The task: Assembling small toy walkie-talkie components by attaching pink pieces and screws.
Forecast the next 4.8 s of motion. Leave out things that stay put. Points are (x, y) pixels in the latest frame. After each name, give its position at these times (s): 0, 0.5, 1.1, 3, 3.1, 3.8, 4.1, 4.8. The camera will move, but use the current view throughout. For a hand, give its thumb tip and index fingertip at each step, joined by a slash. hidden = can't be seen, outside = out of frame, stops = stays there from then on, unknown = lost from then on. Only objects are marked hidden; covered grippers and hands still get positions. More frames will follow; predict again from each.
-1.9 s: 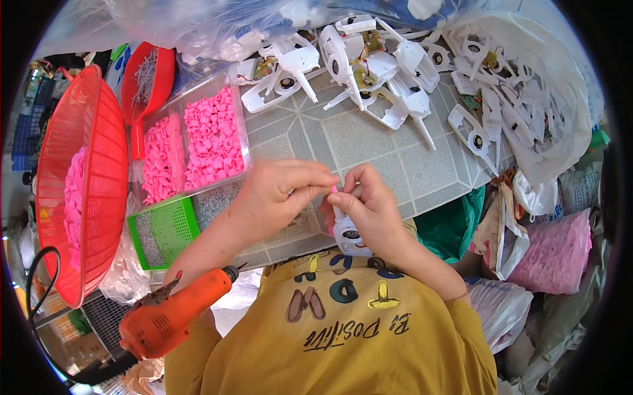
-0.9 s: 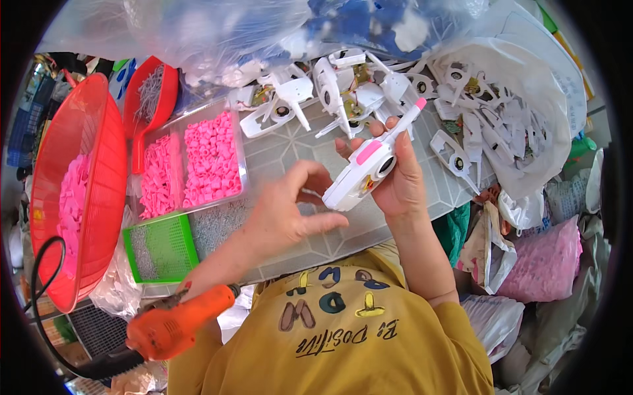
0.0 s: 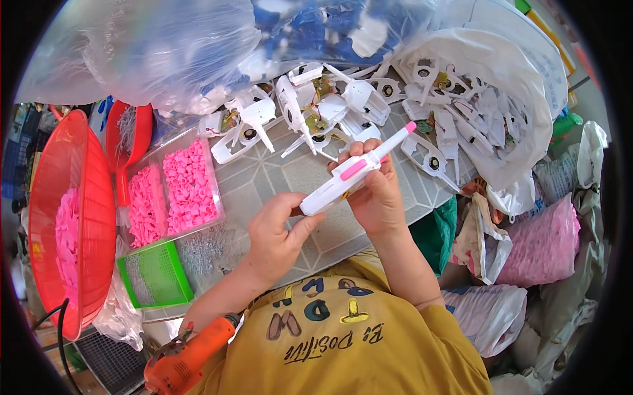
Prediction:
white toy walkie-talkie with pink antenna tip: (346, 178) (339, 189) (342, 188) (318, 183) (320, 193) (316, 203) (315, 196) (316, 198)
left hand: (318, 217)/(307, 202) (319, 213)/(310, 179) (316, 223)/(332, 184) (211, 200)/(209, 195) (156, 200)/(156, 197) (78, 203)/(69, 189) (51, 258)/(46, 247) unknown
right hand: (369, 176)/(366, 148) (355, 187)/(351, 158) (346, 193)/(343, 157) (322, 169)/(323, 141) (324, 181)/(324, 150) (338, 168)/(303, 170) (339, 158)/(304, 160) (337, 161)/(305, 162)

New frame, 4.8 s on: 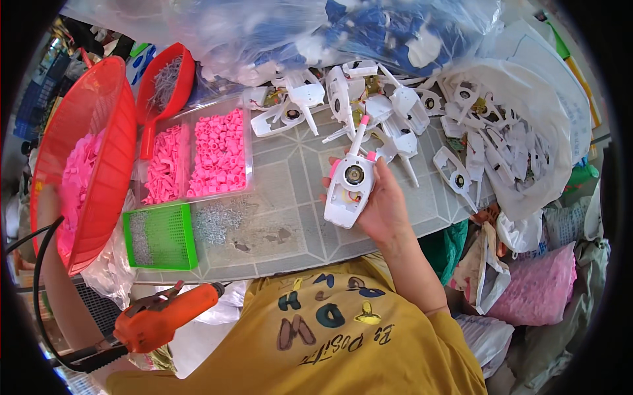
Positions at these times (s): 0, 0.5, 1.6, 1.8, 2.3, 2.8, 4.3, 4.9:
white toy walkie-talkie with pink antenna tip: (350, 189) (323, 195) (335, 206) (348, 181) (352, 182) (350, 184) (337, 189) (325, 214)
pink plastic front cover: hidden (278, 156) (335, 185) (334, 177) (341, 184) (341, 179) (347, 184) hidden
right hand: (378, 157)/(347, 152) (336, 179)/(318, 157) (355, 168)/(331, 162) (368, 164)/(344, 151) (379, 168)/(354, 147) (379, 180)/(360, 143) (336, 208)/(347, 171) (325, 214)/(327, 182)

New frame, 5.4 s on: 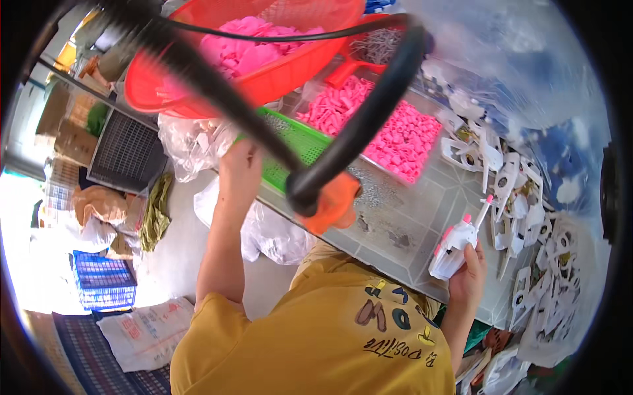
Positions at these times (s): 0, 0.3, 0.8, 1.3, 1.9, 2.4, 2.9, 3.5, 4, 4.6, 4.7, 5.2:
white toy walkie-talkie with pink antenna tip: (454, 249) (454, 248) (458, 252) (465, 259) (475, 281) (482, 291) (469, 294) (463, 267) (459, 252) (453, 224) stops
green tray of screws: (287, 148) (269, 162) (264, 152) (282, 181) (373, 232) (414, 254) (432, 245) stops
orange electric screwdriver: (331, 203) (331, 203) (331, 203) (331, 203) (331, 203) (331, 203) (331, 203) (331, 203) (311, 146) (361, 175) (361, 179) (360, 189)
left hand: (260, 150)/(258, 144) (263, 168)/(255, 175) (243, 178)/(242, 173) (246, 191)/(249, 176) (350, 194)/(372, 185) (403, 217)/(413, 207) (414, 207)/(415, 199) (356, 188)/(384, 186) (414, 220)/(426, 159) (432, 224)/(439, 203) stops
right hand: (467, 244)/(464, 228) (469, 241)/(463, 227) (471, 245)/(467, 230) (482, 250)/(474, 238) (491, 274)/(485, 263) (497, 286)/(494, 272) (485, 289)/(478, 272) (479, 264)/(474, 248) (475, 244)/(475, 226) (468, 212)/(466, 201) stops

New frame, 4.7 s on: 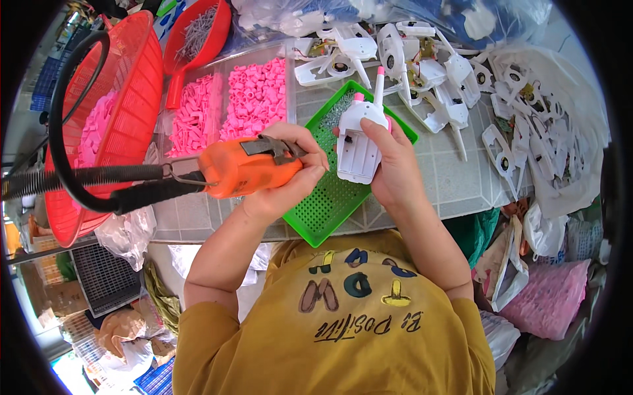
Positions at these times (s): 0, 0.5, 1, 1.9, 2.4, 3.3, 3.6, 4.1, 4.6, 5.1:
white toy walkie-talkie with pink antenna tip: (361, 142) (360, 141) (351, 153) (350, 156) (353, 148) (364, 135) stops
orange electric screwdriver: (249, 165) (254, 174) (170, 194) (218, 145) (194, 171) (251, 179) (191, 214) (238, 172) (254, 150) (240, 173)
left hand: (316, 169)/(306, 144) (319, 170)/(308, 145) (290, 152)/(265, 120) (326, 121)/(314, 118) (319, 136)/(303, 116) (318, 171)/(309, 147) (301, 180)/(287, 161) (338, 153)/(328, 136) (346, 148)/(337, 125) (307, 167)/(299, 143)
right hand: (364, 120)/(359, 109) (364, 119)/(358, 109) (346, 136)/(343, 120) (341, 138)/(339, 123) (348, 131)/(351, 114) (370, 116)/(364, 105) (368, 115)/(363, 105) (366, 113)/(361, 105) (365, 116)/(362, 107) (370, 115)/(362, 101)

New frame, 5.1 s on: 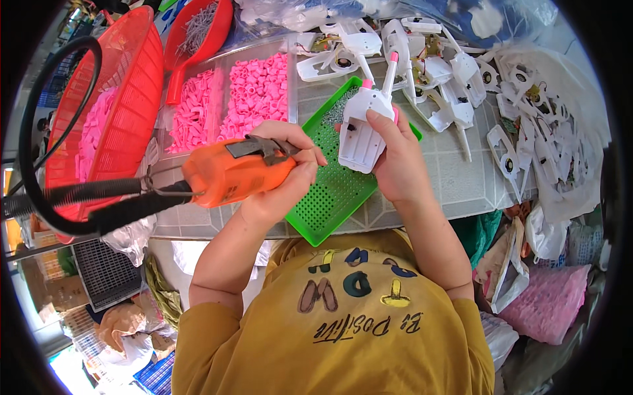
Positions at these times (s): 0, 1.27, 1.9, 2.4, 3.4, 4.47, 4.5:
white toy walkie-talkie with pink antenna tip: (364, 129) (365, 122) (370, 109) (386, 132) (449, 146) (456, 138) (458, 139)
pink plastic front cover: hidden hidden hidden hidden (445, 135) (451, 148) (452, 149)
orange electric screwdriver: (239, 171) (247, 167) (284, 171) (206, 262) (204, 271) stops
left hand: (307, 165)/(299, 141) (361, 159)/(354, 113) (387, 156)/(369, 135) (267, 276)/(348, 252) (426, 167)/(439, 126) (428, 154)/(434, 108) (427, 154)/(434, 110)
right hand: (372, 113)/(365, 99) (374, 112)/(361, 101) (375, 112)/(366, 99) (403, 115)/(385, 93) (446, 175)/(457, 117) (471, 162)/(481, 127) (471, 163)/(482, 128)

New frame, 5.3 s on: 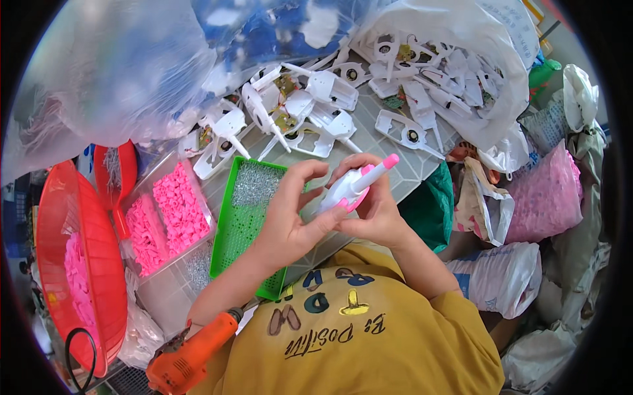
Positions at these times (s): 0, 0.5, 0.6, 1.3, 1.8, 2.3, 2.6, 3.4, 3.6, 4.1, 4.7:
white toy walkie-talkie with pink antenna tip: (345, 193) (343, 195) (342, 194) (344, 197) (343, 204) (383, 221) (419, 219) hidden hidden hidden hidden
pink plastic front cover: (359, 197) (354, 202) (354, 202) (356, 211) (355, 215) (395, 231) (423, 222) hidden hidden hidden hidden
open white walkie-talkie shell with circuit board: (226, 127) (226, 127) (226, 127) (226, 127) (226, 127) (226, 127) (226, 127) (232, 122) (219, 117) (190, 126) (267, 173)
left hand: (339, 213)/(323, 167) (336, 216)/(320, 165) (337, 217)/(323, 168) (346, 235)/(346, 189) (346, 238)/(348, 197) (348, 251)/(353, 210) (317, 215)/(318, 195) (218, 132)/(223, 109) (208, 121)/(205, 106) (181, 140)/(171, 116) (234, 165)/(237, 146)
right hand: (333, 224)/(348, 163) (326, 231)/(337, 169) (326, 231)/(336, 168) (356, 186)/(332, 146) (354, 189)/(331, 153) (382, 218)/(367, 175) (416, 212)/(420, 198) (337, 192)/(330, 186) (334, 189)/(328, 182) (307, 187)/(297, 173) (311, 147)/(292, 142)

